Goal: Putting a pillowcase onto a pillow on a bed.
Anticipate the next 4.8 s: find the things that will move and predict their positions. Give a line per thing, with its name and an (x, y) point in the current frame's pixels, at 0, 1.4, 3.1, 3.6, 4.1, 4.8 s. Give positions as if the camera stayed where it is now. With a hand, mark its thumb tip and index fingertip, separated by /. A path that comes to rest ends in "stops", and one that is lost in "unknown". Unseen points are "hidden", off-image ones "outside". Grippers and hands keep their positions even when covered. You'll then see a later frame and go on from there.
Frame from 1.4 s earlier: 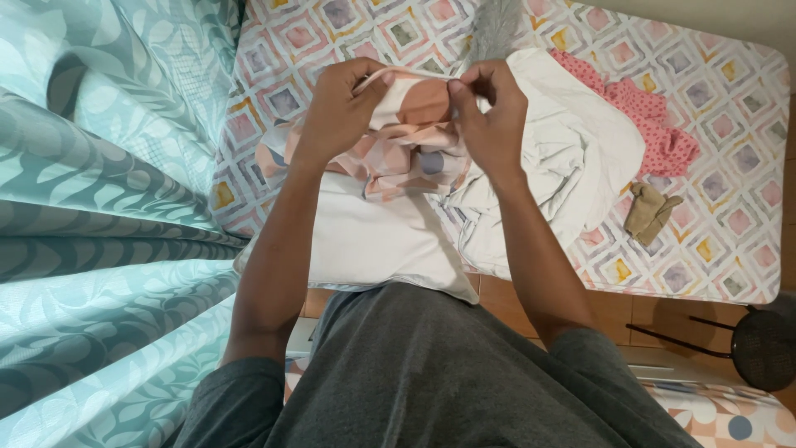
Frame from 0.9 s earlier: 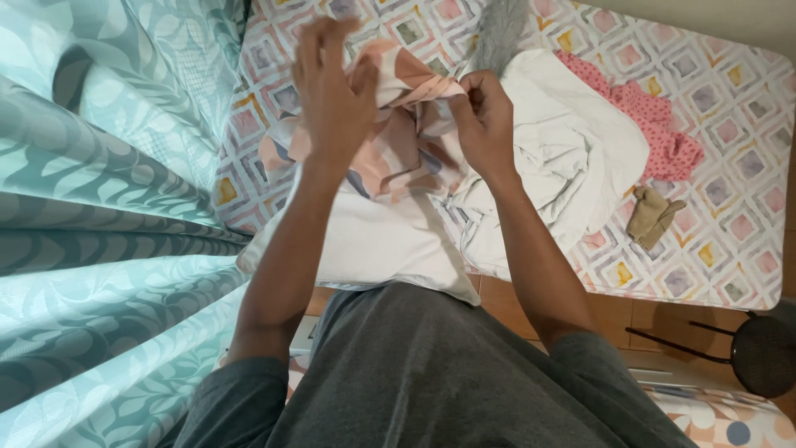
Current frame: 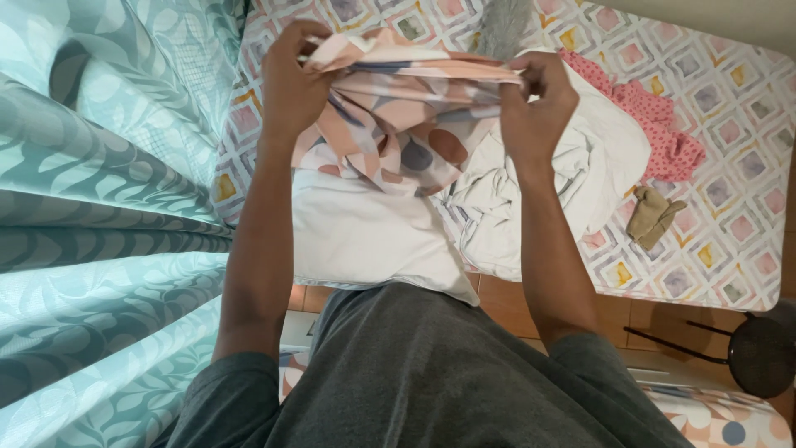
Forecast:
peach and blue patterned pillowcase: (392, 109) (397, 102) (368, 78) (363, 57) (402, 66) (424, 53)
left hand: (341, 58)/(327, 34) (353, 35)/(355, 73) unknown
right hand: (513, 77)/(517, 68) (459, 81)/(448, 96) (392, 53)/(410, 55) outside (429, 5)/(431, 0) (436, 36)/(427, 28)

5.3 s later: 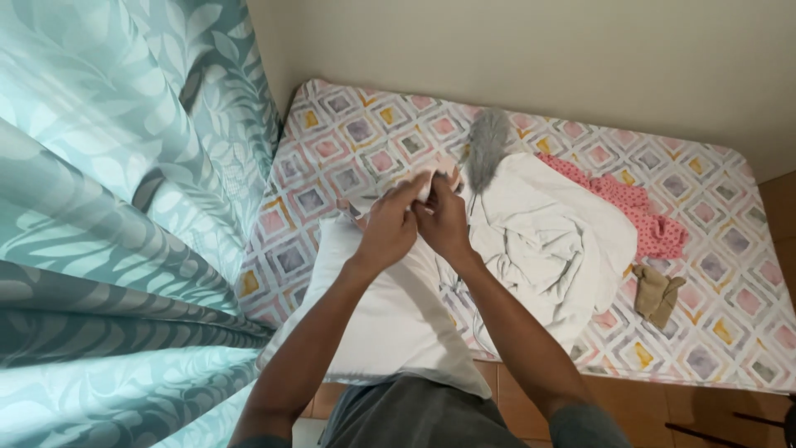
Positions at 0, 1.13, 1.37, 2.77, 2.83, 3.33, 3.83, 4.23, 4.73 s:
peach and blue patterned pillowcase: (423, 180) (415, 176) (404, 175) hidden hidden hidden (439, 135) (410, 167) (400, 158)
white pillow: (386, 317) (386, 317) (386, 317) (402, 227) (438, 232) (439, 249) (370, 249) (383, 259) (372, 254)
left hand: (408, 211)/(425, 174) (359, 131)/(354, 117) (346, 111)/(350, 104) unknown
right hand: (420, 202)/(425, 190) (462, 120)/(463, 118) (477, 142)/(474, 135) (485, 291)/(492, 268) (512, 309)/(532, 286) (509, 352)/(516, 305) (445, 327)/(439, 299) (430, 302)/(440, 289) (442, 311)/(444, 295)

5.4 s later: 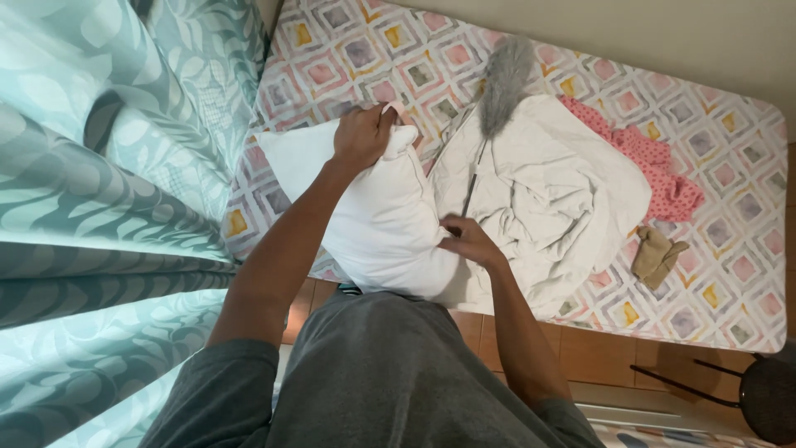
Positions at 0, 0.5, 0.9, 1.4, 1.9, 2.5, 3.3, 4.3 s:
peach and blue patterned pillowcase: (400, 118) (489, 96) (471, 120) (478, 128) (439, 114) (427, 101) (394, 116) (451, 123)
white pillow: (379, 212) (393, 199) (401, 210) (401, 211) (400, 203) (396, 207) (397, 194) (431, 197)
left hand: (393, 109)/(390, 117) (477, 94)/(469, 88) (473, 122)/(479, 113) (453, 125)/(451, 124) (391, 104)/(383, 86) (390, 81)/(366, 67) (257, 152)/(266, 136) (322, 163)/(317, 168)
right hand: (438, 246)/(436, 225) (442, 151)/(447, 138) (476, 158)/(495, 129) (490, 128)/(490, 141) (495, 125)/(497, 126) (488, 133)/(490, 131) (517, 108)/(518, 102) (569, 140)/(579, 125)

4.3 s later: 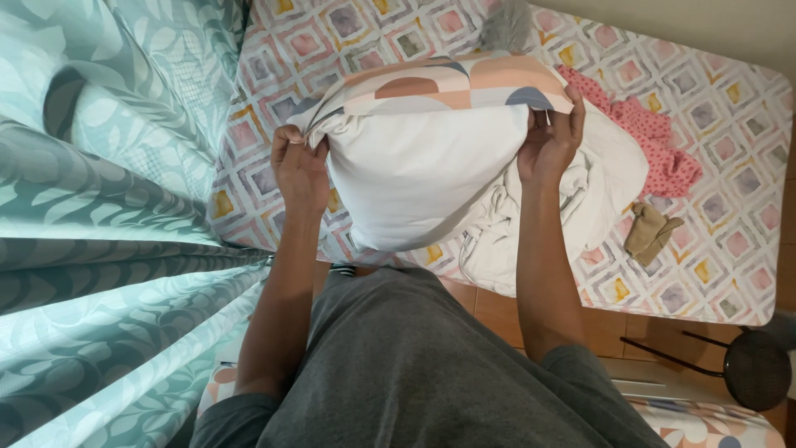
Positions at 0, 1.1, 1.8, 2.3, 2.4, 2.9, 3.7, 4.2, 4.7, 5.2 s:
peach and blue patterned pillowcase: (435, 87) (424, 106) (439, 110) (411, 121) (403, 129) (385, 109) (432, 98) (432, 107) (432, 102) (434, 92)
white pillow: (417, 168) (409, 173) (425, 186) (408, 197) (404, 201) (401, 182) (415, 170) (418, 173) (404, 170) (428, 160)
left hand: (300, 135)/(295, 140) (315, 166)/(311, 148) (440, 141)/(471, 108) (447, 161)/(483, 142) (442, 177)/(476, 161) (376, 168)/(393, 130) (310, 110)/(315, 94) (312, 152)/(333, 138) (349, 168)/(358, 157) (382, 152)/(378, 142)
right hand: (561, 103)/(571, 86) (553, 108)/(574, 101) (488, 164)/(529, 123) (457, 162)/(484, 123) (462, 153)/(487, 115) (472, 103)/(475, 93) (523, 108)/(525, 99) (540, 109)/(550, 97) (440, 157)/(455, 141) (446, 203)/(436, 206)

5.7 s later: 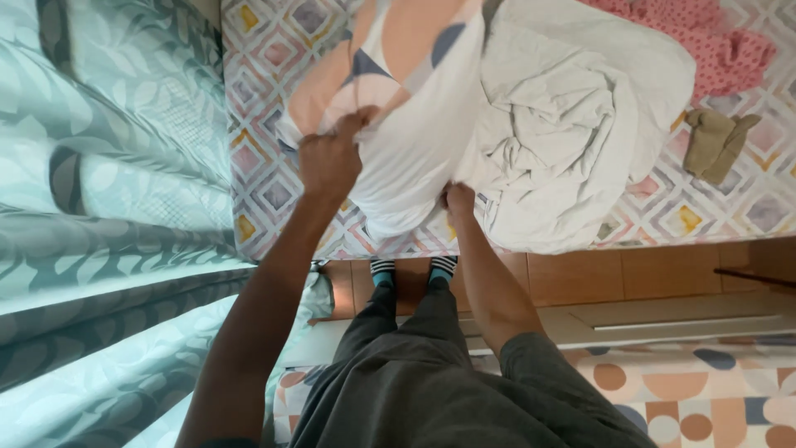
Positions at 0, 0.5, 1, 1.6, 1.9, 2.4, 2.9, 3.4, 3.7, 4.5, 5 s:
peach and blue patterned pillowcase: (379, 60) (316, 78) (319, 126) (318, 96) (310, 85) (350, 117) (343, 134) (361, 110) (375, 112) (376, 66) (370, 41)
white pillow: (410, 134) (465, 129) (470, 167) (442, 176) (412, 182) (410, 237) (408, 241) (404, 221) (412, 219) (391, 196) (374, 181)
left hand: (350, 140)/(357, 122) (345, 123)/(348, 122) (344, 99)/(326, 100) (405, 100)/(404, 97) (398, 82)/(399, 74) (410, 163)/(412, 152) (405, 191)/(412, 171) (316, 152)/(303, 145) (340, 168)/(341, 166) (296, 101)/(314, 92) outside
right hand: (448, 180)/(449, 188) (490, 142)/(490, 153) (489, 213)/(485, 220) (448, 174)/(451, 190) (394, 167)/(391, 180) (443, 203)/(440, 199) (433, 169)/(426, 157) (443, 159)/(435, 152) (460, 145)/(454, 141) (480, 119)/(470, 101) (487, 85)/(454, 80)

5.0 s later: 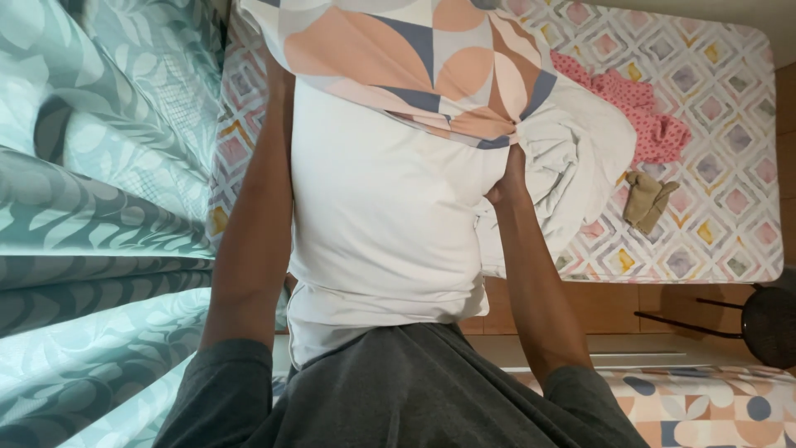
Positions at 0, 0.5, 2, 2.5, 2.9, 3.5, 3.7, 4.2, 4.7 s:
peach and blue patterned pillowcase: (410, 68) (413, 61) (401, 93) (388, 101) (399, 80) (375, 144) (385, 130) (430, 80) (409, 121)
white pillow: (392, 193) (394, 194) (410, 229) (405, 255) (406, 234) (404, 265) (402, 248) (410, 250) (405, 220)
left hand: (297, 6)/outside (310, 94)/(312, 82) (327, 152)/(320, 146) (282, 179)/(288, 170) (316, 124)/(319, 134) (307, 246)/(304, 246) (326, 208)/(327, 190) (427, 148)/(394, 93) (389, 187)/(382, 189)
right hand: (509, 124)/(480, 115) (514, 117)/(492, 107) (473, 153)/(473, 159) (483, 172)/(489, 189) (498, 136)/(496, 129) (475, 196)/(471, 211) (459, 161)/(456, 172) (418, 101)/(417, 107) (446, 197)/(461, 193)

